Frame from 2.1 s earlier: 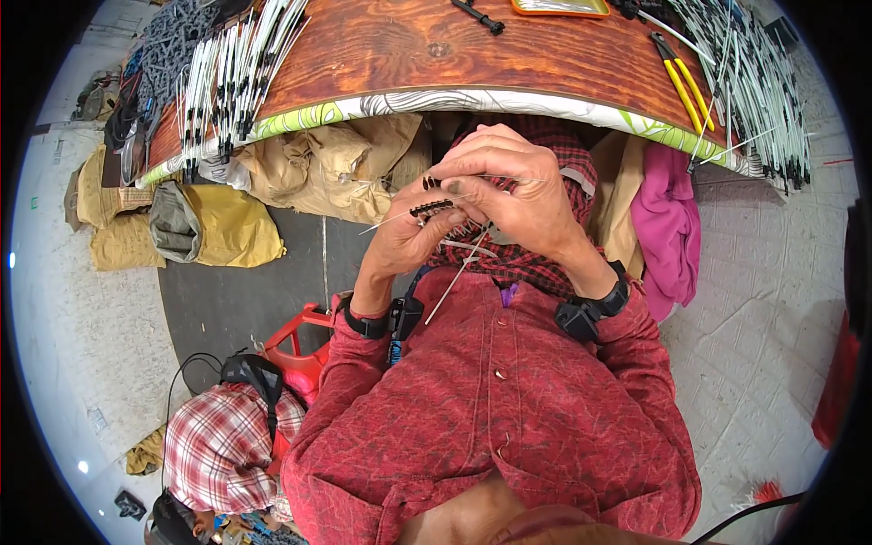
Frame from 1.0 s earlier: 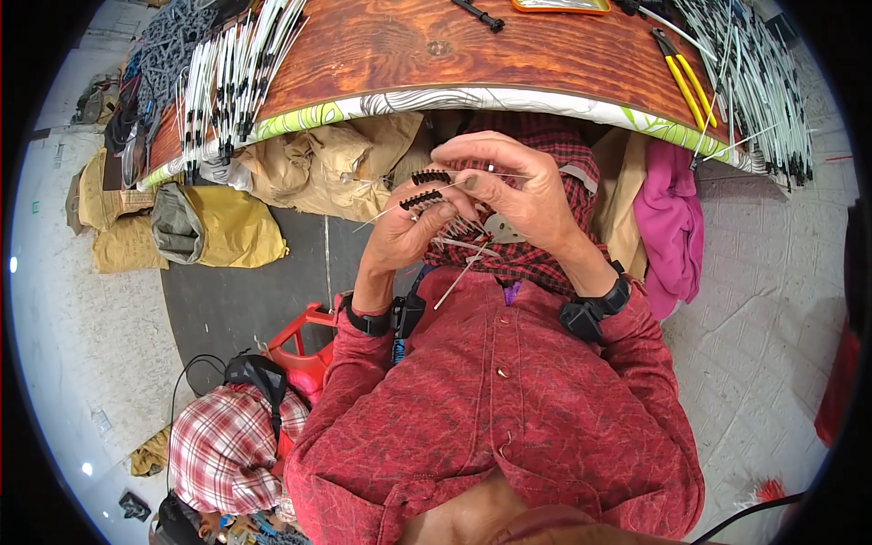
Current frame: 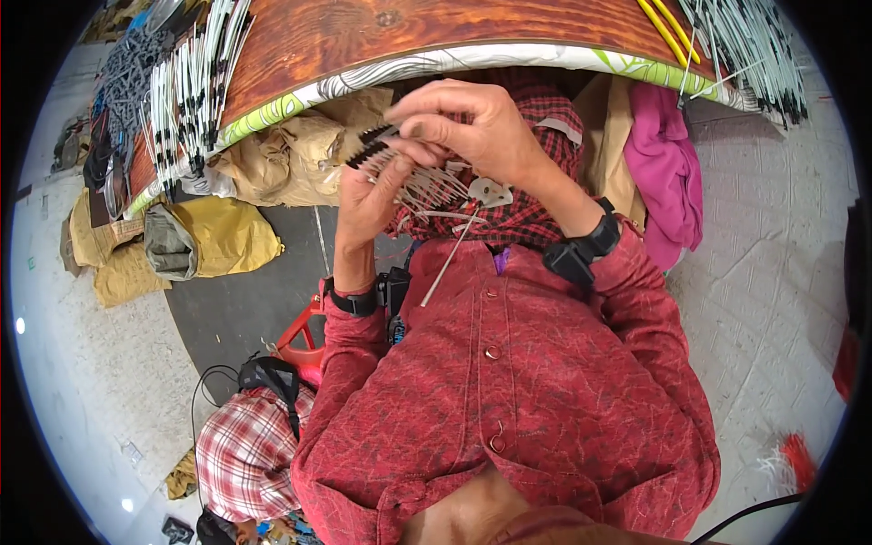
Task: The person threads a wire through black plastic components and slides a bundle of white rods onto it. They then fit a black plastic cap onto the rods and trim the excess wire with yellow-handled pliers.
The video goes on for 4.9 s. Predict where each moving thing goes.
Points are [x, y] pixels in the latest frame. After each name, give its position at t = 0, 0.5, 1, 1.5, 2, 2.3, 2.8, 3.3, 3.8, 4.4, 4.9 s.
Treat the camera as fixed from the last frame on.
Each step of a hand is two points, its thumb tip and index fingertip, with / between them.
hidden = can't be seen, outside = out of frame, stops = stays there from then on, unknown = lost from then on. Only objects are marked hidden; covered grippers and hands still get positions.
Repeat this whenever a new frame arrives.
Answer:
bundle of white rods with black joints: [409, 177] [422, 173] [430, 184] [427, 183] [435, 180] [432, 177] [429, 175] [436, 175] [387, 183] [374, 193] [411, 25]
left hand: [409, 158]/[430, 163] [390, 114]/[409, 107] [423, 131]/[431, 106] [405, 142]/[395, 83] [372, 145]/[382, 102] [440, 138]/[461, 134] [425, 127]/[438, 138] [441, 135]/[457, 138] [323, 129]/[351, 127] [288, 127]/[326, 120] [403, 28]/[419, 28]
right hand: [413, 132]/[401, 109] [411, 197]/[414, 194] [407, 191]/[412, 203] [408, 194]/[413, 207] [415, 188]/[412, 199] [411, 194]/[400, 156] [451, 201]/[434, 168] [427, 92]/[422, 87] [448, 74]/[422, 84] [415, 150]/[385, 214] [473, 6]/[446, 36]

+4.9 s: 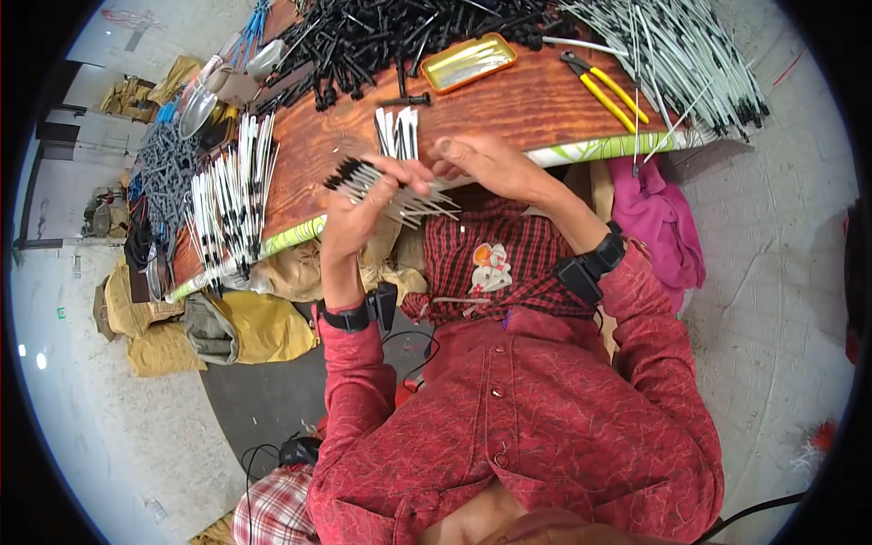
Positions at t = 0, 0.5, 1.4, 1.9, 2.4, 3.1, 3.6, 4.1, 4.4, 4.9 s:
bundle of white rods with black joints: [395, 180] [395, 170] [391, 174] [394, 165] [391, 164] [393, 165] [389, 160] [392, 156] stops
left hand: [390, 185]/[402, 179] [412, 202]/[426, 196] [413, 203]/[417, 196] [429, 191]/[427, 177] [423, 182]/[422, 172] [410, 172]/[415, 164] [420, 179]/[422, 170] stops
right hand: [440, 144]/[429, 165] [420, 112]/[404, 101] [373, 150]/[368, 164] [380, 109]/[370, 130] [459, 278]/[444, 265] [428, 195]/[442, 194] [434, 171]/[443, 166] [472, 66]/[476, 62] [474, 63]/[481, 62] [424, 90]/[427, 80]

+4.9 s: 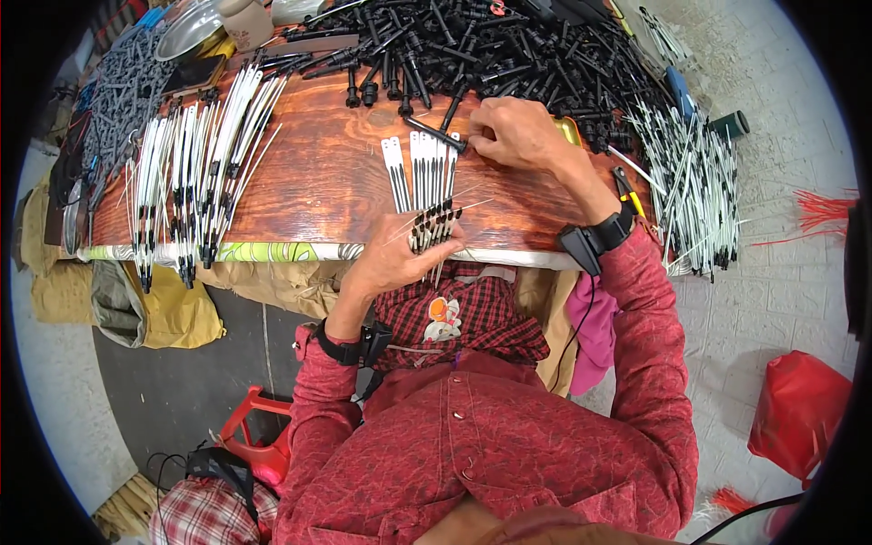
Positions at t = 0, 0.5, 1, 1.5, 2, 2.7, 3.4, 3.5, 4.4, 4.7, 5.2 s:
bundle of white rods with black joints: [428, 207] [428, 207] [444, 211] [452, 211] [452, 209] [453, 209] [452, 209] [451, 209] [428, 206] stops
black plastic tube with flanged end: [435, 134] [403, 115] [407, 125] stops
thin metal wire: hidden hidden hidden hidden [524, 137] [487, 166] [476, 164] [476, 164] hidden hidden hidden
left hand: [455, 246]/[454, 236] [457, 247]/[455, 236] [470, 245]/[469, 235] [479, 250]/[484, 227] [473, 248]/[474, 238] [476, 249]/[482, 225] [477, 250]/[484, 222] [478, 250]/[484, 222] [452, 245]/[454, 236] stops
right hand: [474, 138]/[480, 128] [434, 115]/[440, 105] [490, 172]/[489, 163] [521, 136]/[521, 128] [531, 132]/[534, 128] [497, 171]/[498, 164] [491, 169]/[486, 161] [492, 169]/[487, 161] [467, 160]/[460, 154] stops

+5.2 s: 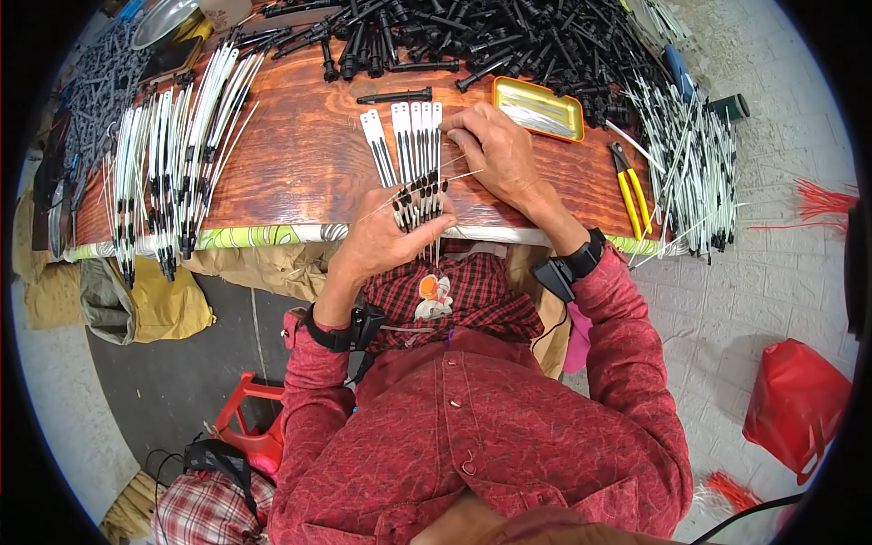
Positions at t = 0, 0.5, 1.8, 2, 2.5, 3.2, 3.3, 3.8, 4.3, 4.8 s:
right hand: [458, 133]/[453, 126] [446, 131]/[443, 123] [433, 131]/[419, 124] [433, 132]/[417, 125] [426, 129]/[403, 125] [426, 132]/[400, 127] [423, 132]/[399, 126] [428, 129]/[397, 128] [420, 138]/[387, 133] [425, 137]/[398, 136]

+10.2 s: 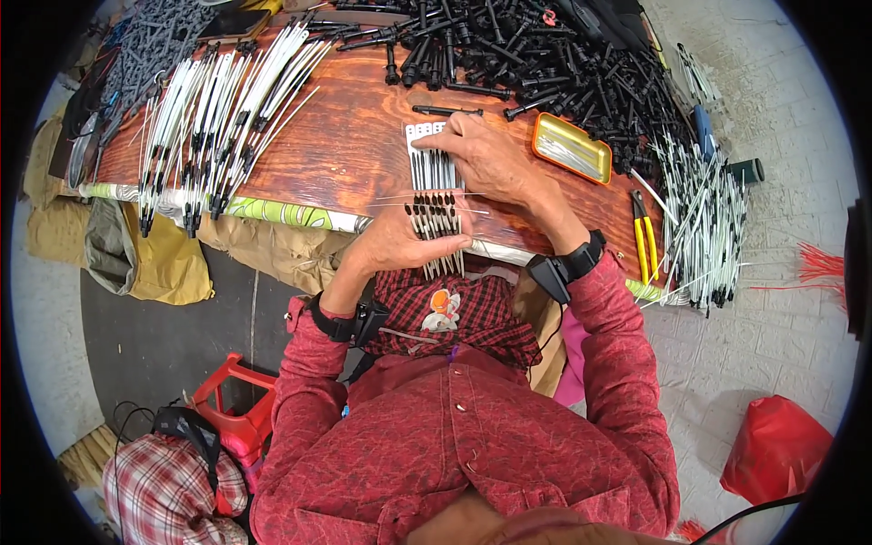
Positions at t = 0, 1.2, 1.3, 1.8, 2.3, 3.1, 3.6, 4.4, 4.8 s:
bundle of white rods with black joints: [435, 198] [440, 208] [440, 210] [435, 208] [430, 206] [427, 208] [430, 219] [430, 224] [428, 227]
left hand: [466, 242]/[464, 231] [467, 252]/[469, 236] [467, 252]/[469, 238] [465, 252]/[462, 247] [462, 252]/[461, 244] [461, 252]/[460, 244] [458, 268]/[458, 260] [455, 267]/[455, 264] [454, 269]/[452, 266]
right hand: [448, 151]/[425, 143] [442, 153]/[447, 152] [442, 153]/[447, 152] [439, 153]/[443, 153] [431, 152]/[434, 147] [433, 152]/[438, 146] [434, 168]/[436, 158] [441, 166]/[452, 161] [438, 174]/[449, 171]

